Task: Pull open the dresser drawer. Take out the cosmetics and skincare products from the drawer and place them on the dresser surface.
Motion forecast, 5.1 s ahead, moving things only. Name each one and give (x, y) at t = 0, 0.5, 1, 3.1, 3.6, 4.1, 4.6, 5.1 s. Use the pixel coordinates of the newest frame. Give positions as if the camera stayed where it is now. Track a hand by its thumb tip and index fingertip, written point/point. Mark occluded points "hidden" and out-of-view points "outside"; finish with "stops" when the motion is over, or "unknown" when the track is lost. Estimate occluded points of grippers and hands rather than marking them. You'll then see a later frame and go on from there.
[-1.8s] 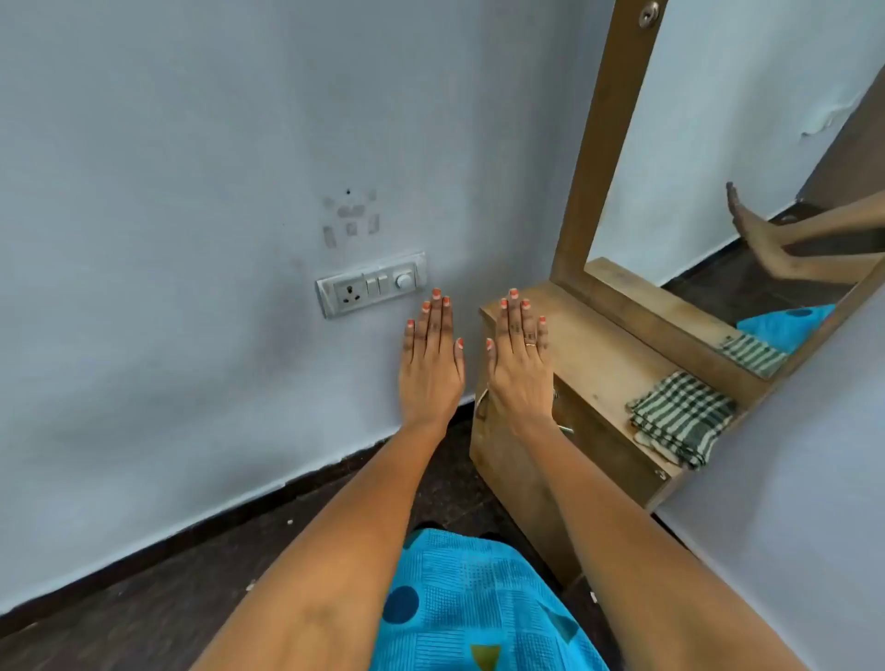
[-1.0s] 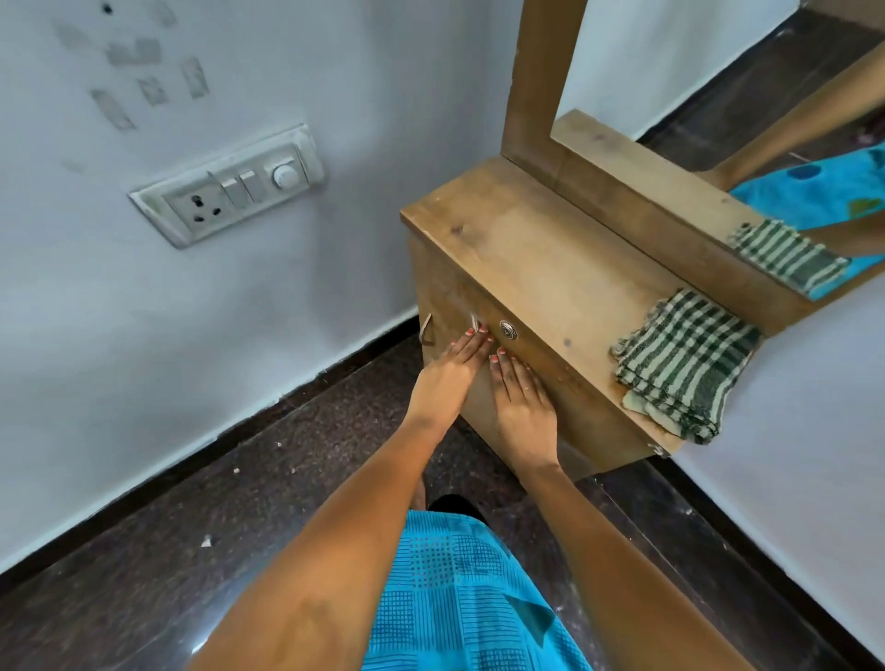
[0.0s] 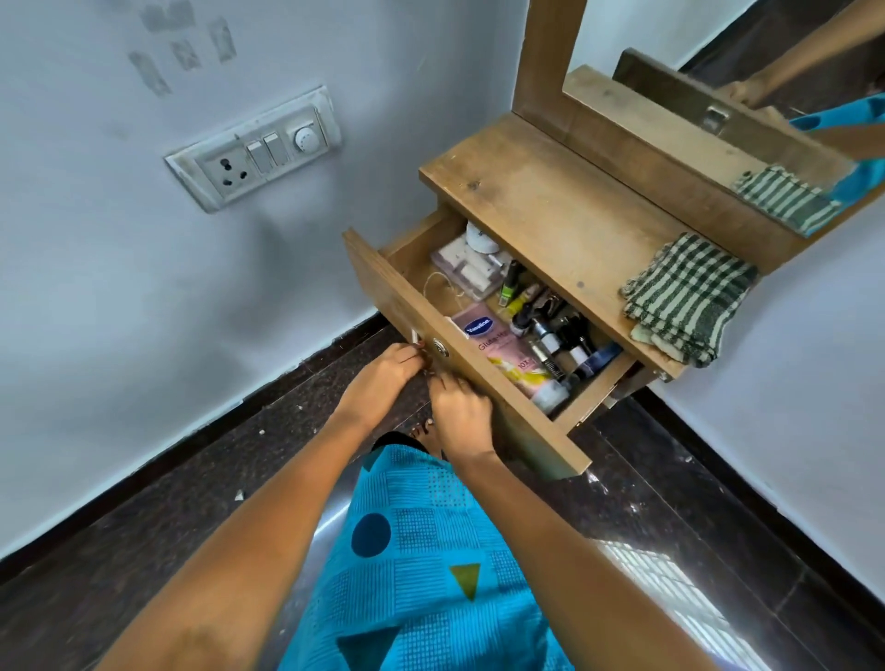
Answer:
wooden drawer: (491, 332) (457, 363) (450, 368) (459, 372) stops
pink Vaseline tube: (506, 356) (506, 356) (506, 356) (434, 390) (431, 339) (549, 226) (605, 182) (608, 191)
left hand: (404, 383)/(426, 365) (360, 425)/(383, 399) (341, 441)/(365, 412) (395, 337)/(389, 322) (385, 292)/(379, 291) (498, 208)/(478, 191) (558, 158)/(531, 150) (557, 174)/(538, 174)
right hand: (423, 449)/(432, 413) (392, 483)/(390, 462) (374, 506)/(372, 481) (460, 444)/(476, 405) (464, 404)/(483, 355) (587, 273)/(619, 233) (639, 220)/(672, 186) (648, 224)/(677, 185)

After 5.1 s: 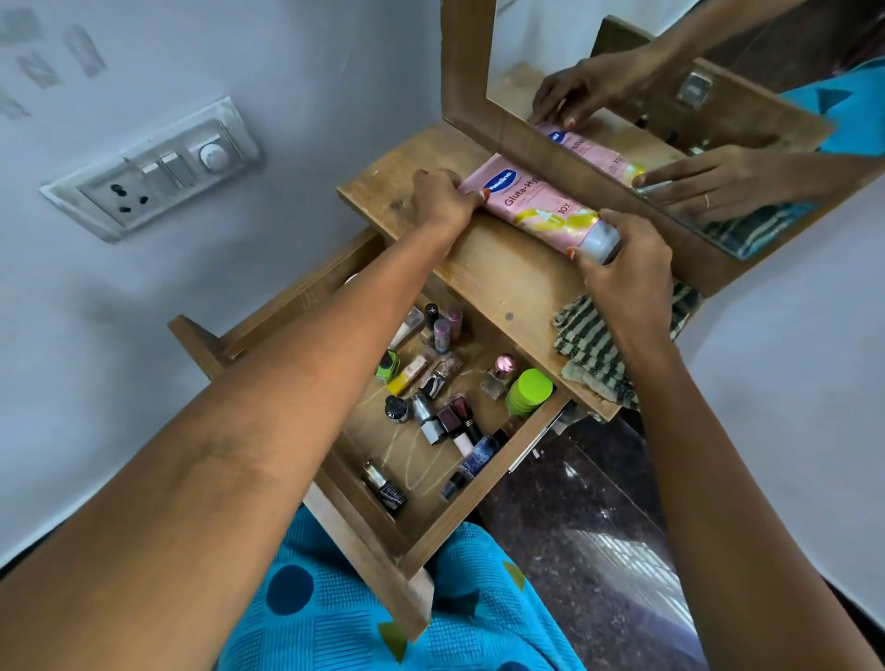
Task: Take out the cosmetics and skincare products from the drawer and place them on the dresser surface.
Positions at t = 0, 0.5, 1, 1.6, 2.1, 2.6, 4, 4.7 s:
glass perfume bottle with pink cap: (498, 378) (498, 378) (498, 378) (499, 378) (471, 373) (499, 280) (547, 233) (547, 233)
lime green bottle: (527, 393) (527, 393) (526, 391) (525, 390) (502, 391) (541, 301) (582, 256) (582, 256)
left hand: (486, 190)/(468, 190) (458, 245)/(464, 222) (464, 381)/(476, 347) (498, 391)/(499, 356) (468, 380)/(468, 341) (494, 299)/(493, 251) (505, 274)/(499, 234) (329, 334)/(320, 318)
right hand: (579, 247)/(608, 203) (546, 276)/(555, 249) (519, 408)/(532, 386) (511, 401)/(547, 379) (489, 400)/(525, 366) (528, 299)/(572, 258) (580, 282)/(595, 257) (382, 308)/(385, 283)

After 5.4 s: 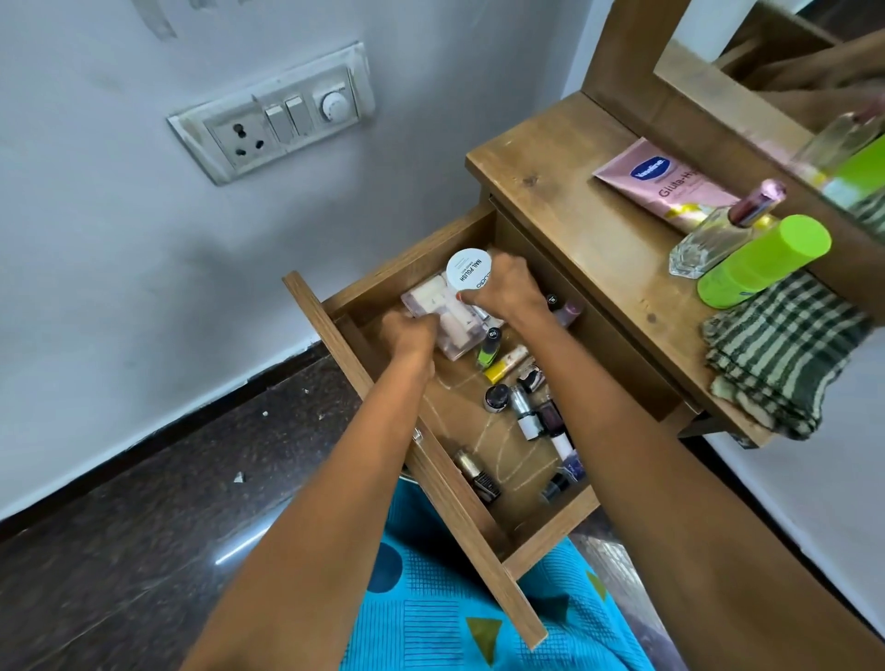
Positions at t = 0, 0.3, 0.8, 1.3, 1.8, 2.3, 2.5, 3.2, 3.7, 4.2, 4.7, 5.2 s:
clear plastic case: (447, 314) (446, 309) (433, 304) (441, 244) (513, 149) (524, 150) (522, 154) (547, 164) stops
round white jar: (469, 271) (470, 266) (466, 257) (483, 202) (544, 134) (550, 120) (549, 120) (560, 122) stops
green nail polish: (488, 349) (488, 349) (488, 349) (488, 349) (488, 349) (488, 349) (488, 349) (488, 349) (488, 347) (495, 308) (566, 205) (602, 168)
beige nail polish: (539, 315) (539, 315) (539, 315) (539, 315) (539, 315) (539, 315) (539, 315) (539, 315) (533, 327) (537, 300) (615, 214) (634, 172)
left hand: (434, 321)/(425, 313) (443, 306)/(418, 300) (430, 301)/(419, 293) (435, 240)/(412, 244) (498, 167)/(480, 165) (505, 159)/(489, 170) (504, 166)/(490, 171) (514, 324)/(508, 299) (499, 339)/(498, 315) (502, 291)/(500, 262) (578, 173)/(574, 144) (619, 132)/(625, 114)
right hand: (456, 292)/(485, 258) (460, 288)/(489, 250) (450, 284)/(477, 242) (465, 231)/(494, 178) (525, 168)/(552, 126) (524, 144)/(565, 105) (525, 148)/(571, 102) (544, 277)/(532, 260) (560, 309)/(545, 287) (555, 295)/(544, 259) (644, 187)/(625, 165) (654, 143)/(635, 116)

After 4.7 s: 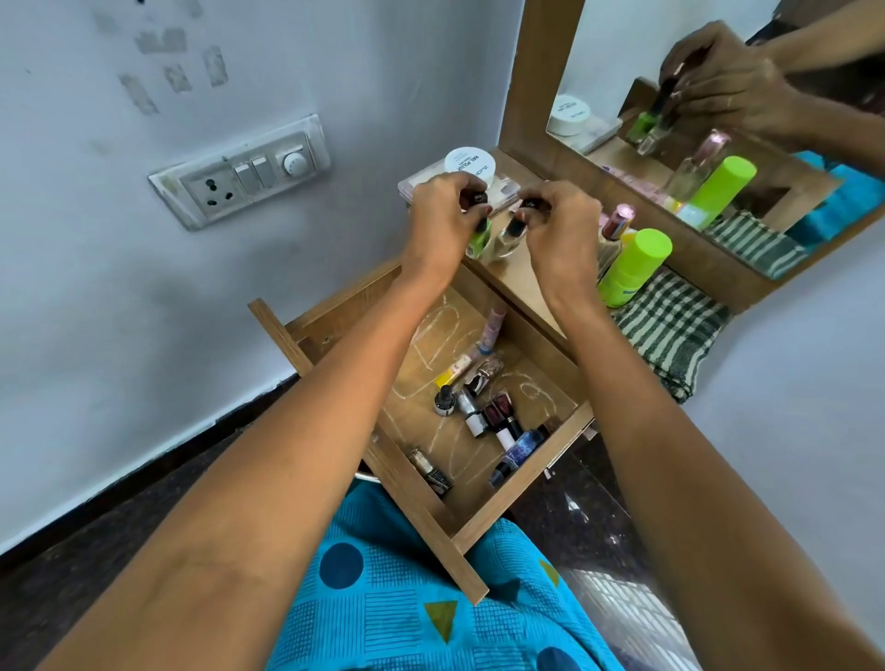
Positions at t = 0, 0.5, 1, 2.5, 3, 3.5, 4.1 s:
green nail polish: (477, 228) (508, 199) (509, 193) stops
beige nail polish: (512, 232) (525, 204) stops
blue lip balm with lilac cap: (488, 333) (488, 333) (488, 333) (484, 333) (473, 317) (497, 242) (493, 208)
red lip balm with pink cap: (496, 324) (496, 324) (496, 324) (494, 318) (489, 317) (523, 244) (508, 218)
left hand: (485, 204)/(481, 183) (518, 174)/(522, 161) (502, 180)/(508, 158) (487, 332)/(486, 327) (478, 315)/(476, 303) (502, 236)/(498, 218) (495, 198)/(495, 189)
right hand: (535, 212)/(519, 197) (544, 181)/(529, 162) (540, 195)/(535, 166) (509, 332)/(487, 301) (503, 327)/(491, 299) (536, 223)/(534, 204) (523, 202)/(517, 187)

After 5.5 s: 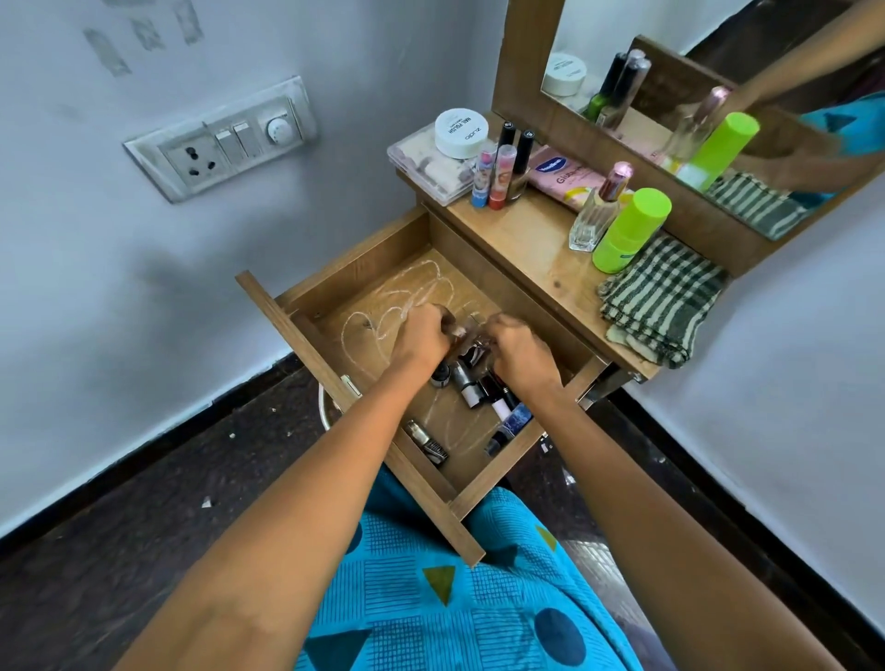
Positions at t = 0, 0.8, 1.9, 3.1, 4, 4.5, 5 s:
yellow lip balm: (454, 332) (454, 330) (473, 188) stops
rose glitter nail polish: (477, 350) (471, 344) (533, 198) (539, 178) stops
gold nail polish with dark cap: (426, 441) (426, 441) (426, 441) (426, 441) (441, 433) (449, 429) (478, 318)
silver nail polish: (467, 383) (467, 383) (467, 383) (467, 383) (460, 375) (470, 368) (537, 317)
left hand: (447, 333)/(451, 323) (459, 333)/(448, 338) (474, 198)/(466, 184) (428, 331)/(435, 320) unknown
right hand: (503, 348)/(472, 329) (493, 341)/(457, 311) (525, 213)/(539, 191) (502, 324)/(494, 314) (471, 372)/(477, 361) (463, 370)/(480, 358) (524, 321)/(534, 296)

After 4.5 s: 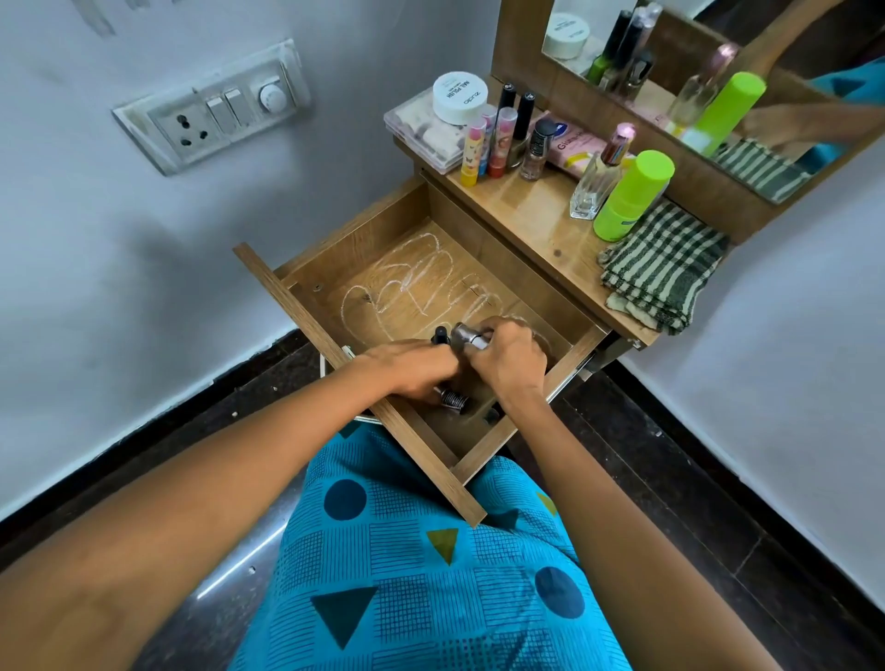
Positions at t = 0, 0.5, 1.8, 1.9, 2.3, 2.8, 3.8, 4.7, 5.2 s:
gold nail polish with dark cap: (449, 398) (477, 286) (521, 163) stops
silver nail polish: (470, 338) (537, 284) (547, 176) (547, 176) (550, 168) stops
small black nail polish: (440, 336) (440, 336) (440, 336) (440, 336) (440, 336) (440, 336) (440, 326) (491, 172) (499, 153)
dark nail polish with white cap: (496, 367) (496, 367) (496, 367) (496, 367) (496, 367) (496, 367) (483, 345) (526, 193) (521, 179)
left hand: (433, 401)/(438, 391) (478, 305)/(477, 271) (522, 181)/(507, 161) (519, 182)/(508, 162) (504, 194)/(503, 177) (477, 306)/(479, 286) (443, 326)/(445, 313) (501, 170)/(492, 145) (504, 153)/(489, 129)
right hand: (463, 340)/(479, 330) (523, 289)/(534, 264) (545, 192)/(561, 199) (545, 191)/(559, 200) (543, 200)/(553, 202) (508, 319)/(518, 322) (486, 349)/(503, 341) (522, 194)/(527, 192) (518, 197)/(533, 179)

